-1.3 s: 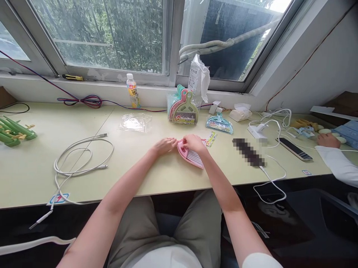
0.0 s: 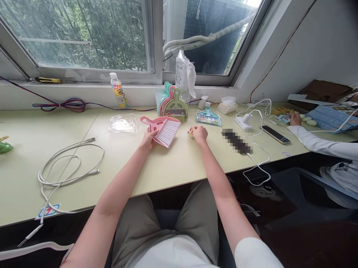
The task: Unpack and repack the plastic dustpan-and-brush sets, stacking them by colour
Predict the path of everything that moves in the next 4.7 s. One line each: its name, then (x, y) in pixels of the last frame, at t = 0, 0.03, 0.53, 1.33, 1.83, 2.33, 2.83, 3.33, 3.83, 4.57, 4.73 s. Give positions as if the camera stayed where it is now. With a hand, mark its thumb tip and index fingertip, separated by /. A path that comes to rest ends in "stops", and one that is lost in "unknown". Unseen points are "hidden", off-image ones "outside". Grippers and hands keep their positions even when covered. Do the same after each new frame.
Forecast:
pink dustpan and brush set: (163, 130) (163, 130) (161, 126) (163, 127) (165, 127) (163, 128) (160, 131) (167, 127) (167, 125) (170, 121) (171, 120)
colourful paper label: (191, 133) (192, 131) (167, 132) (169, 131) (170, 130) (169, 129) (166, 132) (172, 129) (172, 129) (174, 126) (176, 126)
clear plastic bag: (123, 124) (123, 124) (123, 124) (123, 124) (120, 124) (132, 123) (138, 123) (151, 115) (140, 116) (161, 123) (166, 124)
left hand: (160, 130)/(157, 125) (160, 130)/(157, 125) (164, 131)/(157, 126) (165, 133)/(160, 123) (136, 127)/(134, 124) (129, 123)/(131, 121) (124, 124)/(125, 121) (147, 124)/(147, 121) (138, 120)/(137, 119) (165, 126)/(167, 124) (171, 131)/(172, 128)
right hand: (193, 127)/(193, 128) (193, 124)/(193, 125) (162, 136)/(166, 126) (170, 133)/(170, 128) (171, 133)/(172, 128) (170, 134)/(170, 129) (169, 135)/(168, 130) (172, 133)/(173, 128) (170, 132)/(172, 128) (173, 130)/(176, 127) (174, 129)/(177, 126)

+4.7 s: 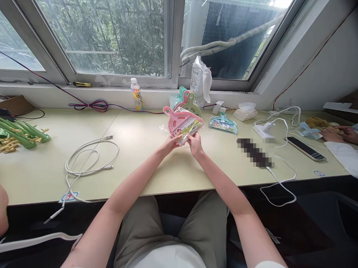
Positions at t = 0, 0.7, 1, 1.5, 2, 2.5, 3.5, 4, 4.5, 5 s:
pink dustpan and brush set: (183, 124) (186, 123) (184, 123) (184, 124) (179, 124) (176, 129) (181, 128) (179, 125) (226, 128) (221, 120)
colourful paper label: (187, 130) (190, 129) (188, 130) (187, 130) (183, 128) (177, 132) (182, 132) (179, 132) (225, 133) (219, 125)
clear plastic bag: (178, 127) (183, 126) (182, 126) (182, 127) (178, 127) (176, 130) (181, 130) (179, 128) (226, 130) (221, 122)
left hand: (182, 134)/(184, 131) (182, 133)/(184, 132) (182, 136)/(182, 134) (183, 135)/(182, 133) (173, 133)/(173, 129) (167, 134)/(169, 132) (177, 134)/(171, 123) (172, 130)/(169, 124) (161, 125)/(162, 126) (167, 130)/(171, 133)
right hand: (186, 133)/(189, 129) (188, 133)/(192, 129) (186, 134)/(189, 130) (186, 133)/(188, 131) (189, 128)/(187, 129) (191, 129)/(190, 129) (192, 132)/(193, 129) (188, 135)/(192, 125) (235, 137)/(241, 129) (228, 128)/(232, 124)

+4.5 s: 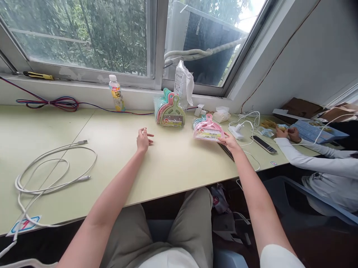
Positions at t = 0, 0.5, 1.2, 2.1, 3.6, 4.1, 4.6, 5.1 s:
pink dustpan and brush set: (208, 130) (203, 123) stops
colourful paper label: (208, 135) (201, 127) stops
clear plastic bag: (208, 132) (203, 124) stops
green dustpan: (172, 114) (172, 114) (173, 111) (161, 122) (169, 130) (167, 131) (166, 138) (168, 136)
green brush with grey bristles: (173, 116) (173, 116) (173, 112) (163, 125) (172, 132) (170, 132) (170, 138) (173, 137)
colourful paper label: (172, 121) (172, 121) (172, 121) (163, 133) (171, 138) (171, 138) (173, 142) (176, 139)
clear plastic bag: (172, 118) (172, 118) (172, 117) (159, 129) (167, 135) (164, 135) (160, 139) (141, 139)
left hand: (146, 128)/(147, 128) (153, 132)/(157, 136) (155, 134)/(158, 137) (152, 130)/(151, 128) (147, 126)/(153, 127) (145, 127)/(150, 128) (142, 123)/(141, 124) (136, 129)/(136, 132)
right hand: (216, 138)/(219, 130) (209, 129)/(212, 126) (182, 119)/(184, 118) (171, 132)/(169, 131) (172, 131)/(175, 131) (172, 131)/(175, 130) (170, 136)/(172, 133) (176, 133)/(177, 129)

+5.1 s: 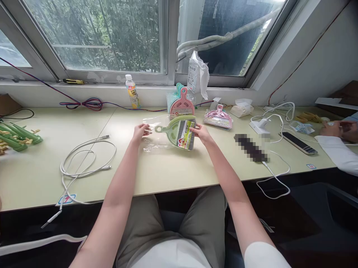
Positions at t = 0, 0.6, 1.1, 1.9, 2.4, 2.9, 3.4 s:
green dustpan: (178, 132) (181, 126) (183, 138) (178, 140) (182, 147) (190, 150) (191, 155)
green brush with grey bristles: (179, 132) (180, 128) (183, 140) (201, 129) (215, 149) (219, 142) (194, 152)
colourful paper label: (186, 135) (186, 133) (238, 152) stops
clear plastic bag: (153, 135) (141, 132) stops
left hand: (149, 125)/(150, 128) (171, 127)/(170, 124) (173, 130)/(175, 135) (171, 130)/(169, 138) (170, 134)/(170, 140) (179, 138)/(174, 148) (175, 140)/(178, 130)
right hand: (188, 128)/(189, 125) (189, 127)/(190, 125) (209, 131)/(213, 127) (199, 118)/(198, 124) (211, 142)/(214, 140) (216, 131)/(218, 134) (188, 145)/(190, 142)

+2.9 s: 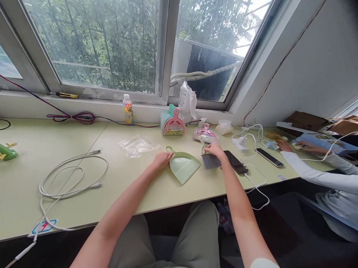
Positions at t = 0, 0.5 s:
green brush with grey bristles: (210, 157) (188, 167)
left hand: (174, 153)/(169, 163) (170, 155)/(173, 146)
right hand: (206, 147)/(208, 150) (182, 160)/(184, 157)

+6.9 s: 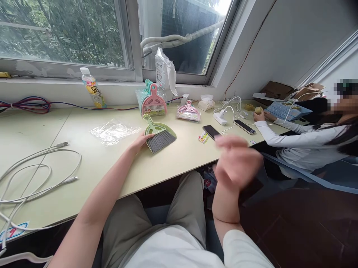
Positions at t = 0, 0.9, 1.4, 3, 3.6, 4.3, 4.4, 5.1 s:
green dustpan: (159, 136) (157, 134) (155, 131) (147, 124) (150, 125) (153, 130) stops
green brush with grey bristles: (159, 138) (157, 136) (156, 133) (147, 126) (150, 127) (153, 132) (152, 132) (153, 129)
colourful paper label: (204, 138) (181, 164) (166, 123) (150, 125) (155, 127) (157, 131) (156, 131) (156, 127)
clear plastic bag: (114, 132) (114, 132) (114, 132) (114, 132) (114, 132) (114, 132) (109, 138) (109, 122)
left hand: (156, 134)/(155, 130) (153, 133)/(152, 130) (151, 131)/(150, 128) (146, 133)/(142, 123) (143, 127)/(144, 125) (131, 135)/(126, 130) (128, 136)/(123, 131) (118, 125)/(120, 126)

